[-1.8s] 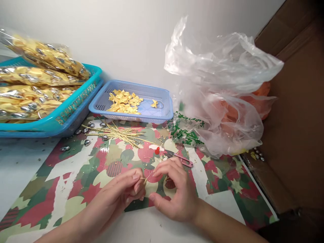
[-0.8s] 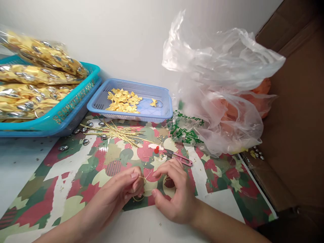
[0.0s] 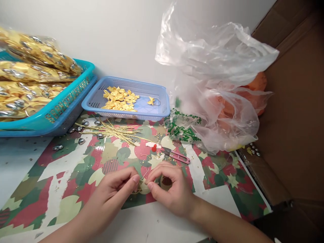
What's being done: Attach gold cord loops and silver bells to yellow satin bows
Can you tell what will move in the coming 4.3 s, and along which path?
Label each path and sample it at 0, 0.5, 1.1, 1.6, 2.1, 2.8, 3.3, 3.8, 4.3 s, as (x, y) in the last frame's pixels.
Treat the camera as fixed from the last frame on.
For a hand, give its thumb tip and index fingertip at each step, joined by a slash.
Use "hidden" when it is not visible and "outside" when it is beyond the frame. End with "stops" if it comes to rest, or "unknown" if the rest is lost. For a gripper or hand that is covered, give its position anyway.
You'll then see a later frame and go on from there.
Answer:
gold cord threaded on a needle: (142, 184) (143, 188) (144, 186) (145, 187) (145, 186) (146, 189) (147, 189) (146, 187) (146, 185)
left hand: (141, 176)/(131, 197) (141, 196)/(153, 173) (144, 184)/(130, 202) (142, 183)/(125, 201) (142, 186)/(144, 188) (144, 189)/(135, 206) (144, 188)/(134, 205) (143, 186)/(132, 204) (141, 184)/(130, 202)
right hand: (150, 183)/(149, 190) (155, 184)/(152, 192) (155, 187)/(155, 193) (156, 186)/(156, 191) (156, 185)/(156, 190) (155, 185)/(155, 191) (155, 185)/(155, 190) (156, 184)/(156, 189) (157, 182)/(157, 187)

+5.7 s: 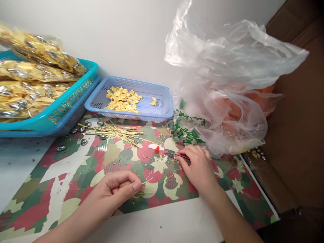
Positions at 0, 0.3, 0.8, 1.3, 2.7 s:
pink thread snips: (178, 156) (176, 159) (179, 160) (165, 177) (160, 183)
left hand: (141, 183)/(133, 198) (142, 181)/(134, 197) (142, 180)/(133, 196) (142, 173)/(136, 189) (146, 172)/(140, 192)
right hand: (178, 156)/(178, 156) (179, 156)/(178, 157) (178, 160)/(186, 165) (166, 163)/(160, 187) (164, 169)/(160, 194)

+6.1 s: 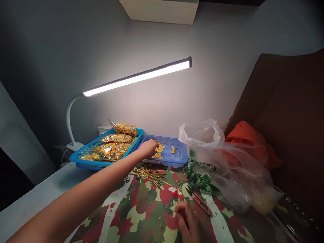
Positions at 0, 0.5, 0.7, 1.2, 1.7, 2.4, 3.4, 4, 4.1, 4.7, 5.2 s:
gold cord threaded on a needle: hidden (172, 215) (171, 215) (188, 220) (183, 219) (185, 221) (185, 226) (182, 224) (182, 224) (184, 222) (185, 237)
yellow satin bow: hidden hidden hidden (168, 148) (173, 208) (174, 207) (174, 209) (173, 210) (173, 210) (172, 204) (172, 199)
right hand: (175, 209)/(175, 215) (171, 213)/(173, 217) (171, 211)/(171, 217) (191, 196)/(188, 216) (175, 203)/(184, 205) (177, 202)/(193, 209) (178, 204)/(196, 210) (177, 204)/(195, 213) (177, 204)/(195, 212) (178, 203)/(195, 209) (175, 215)/(179, 234)

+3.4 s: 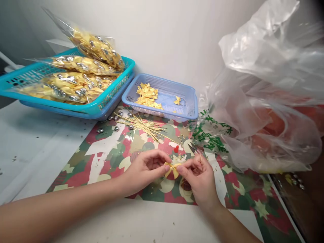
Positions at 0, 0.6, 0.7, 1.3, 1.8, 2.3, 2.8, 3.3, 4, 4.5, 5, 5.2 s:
gold cord threaded on a needle: (184, 185) (181, 184) (182, 185) (184, 183) (182, 195) (187, 180) (185, 179) (186, 177) (187, 178) (184, 172) stops
yellow satin bow: (173, 169) (171, 170) (172, 170) (171, 164) (171, 158) (167, 166) (168, 162) (166, 166) (169, 153) (170, 165) (170, 168) (170, 169)
left hand: (171, 166)/(170, 166) (170, 171)/(172, 170) (173, 172)/(172, 173) (172, 158)/(167, 162) (176, 163)/(169, 168) (171, 160)/(163, 159) (170, 168)/(170, 155) (167, 170)/(168, 166) (167, 162)/(176, 154) (172, 169)/(174, 156) (170, 166)/(172, 157) (171, 167)/(173, 157)
right hand: (178, 165)/(198, 171) (177, 166)/(197, 174) (177, 166)/(197, 173) (178, 164)/(197, 170) (173, 173)/(177, 191) (189, 160)/(189, 176) (185, 164)/(179, 165) (187, 161)/(185, 156) (188, 166)/(186, 172) (182, 168)/(179, 170) (181, 170)/(178, 173) (181, 170)/(178, 174)

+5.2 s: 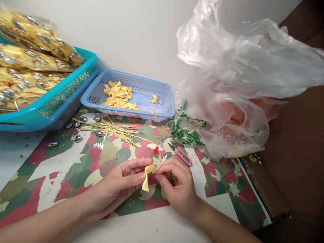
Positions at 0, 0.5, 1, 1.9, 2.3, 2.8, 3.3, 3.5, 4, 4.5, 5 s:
gold cord threaded on a needle: (163, 177) (164, 177) (164, 177) (156, 178) (156, 178) (156, 178) (158, 178) (162, 177) (163, 175) (160, 175) (159, 182)
yellow satin bow: (147, 175) (148, 176) (148, 177) (148, 181) (147, 182) (147, 182) (149, 181) (149, 179) (152, 175) (154, 175) (155, 179)
left hand: (147, 173)/(151, 161) (146, 176)/(150, 162) (146, 177)/(150, 164) (148, 181)/(155, 167) (146, 181)/(153, 166) (147, 181)/(154, 166) (149, 183)/(151, 167) (147, 180)/(150, 164) (153, 180)/(155, 162) (153, 182)/(152, 166) (155, 184)/(158, 187)
right hand: (160, 173)/(156, 179) (160, 173)/(156, 179) (159, 173)/(156, 180) (151, 177)/(151, 180) (151, 179)/(153, 180) (151, 180)/(152, 181) (150, 179)/(151, 180) (155, 174)/(154, 178) (162, 171)/(160, 172) (160, 177)/(151, 181) (159, 185)/(153, 190)

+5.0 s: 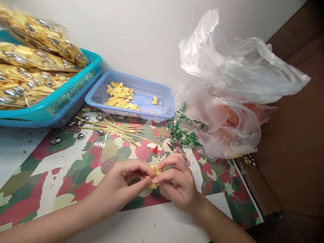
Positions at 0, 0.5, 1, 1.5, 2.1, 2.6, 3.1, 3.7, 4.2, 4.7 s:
gold cord threaded on a needle: (159, 178) (155, 177) (199, 169) (172, 183) (156, 172) (160, 177) (158, 176) (157, 180) stops
yellow satin bow: (154, 175) (150, 171) (148, 163) (144, 156) stops
small silver bell: (101, 132) (101, 132) (101, 132) (101, 132) (126, 153) (152, 175) (152, 176) (152, 178) (150, 180) (153, 180)
left hand: (155, 180)/(157, 184) (150, 171)/(153, 166) (147, 161)/(151, 159) (132, 150)/(139, 148) (123, 144)/(122, 148) (155, 170)/(155, 173) (155, 181)/(156, 176) (153, 184)/(155, 181) (153, 187)/(150, 183) (153, 182)/(154, 179)
right hand: (159, 180)/(152, 185) (174, 186)/(165, 193) (263, 180)/(267, 176) (207, 171)/(205, 173) (163, 170)/(159, 165) (157, 184)/(166, 184) (154, 190)/(164, 185) (154, 190)/(163, 186) (155, 189)/(162, 187) (154, 185)/(159, 182)

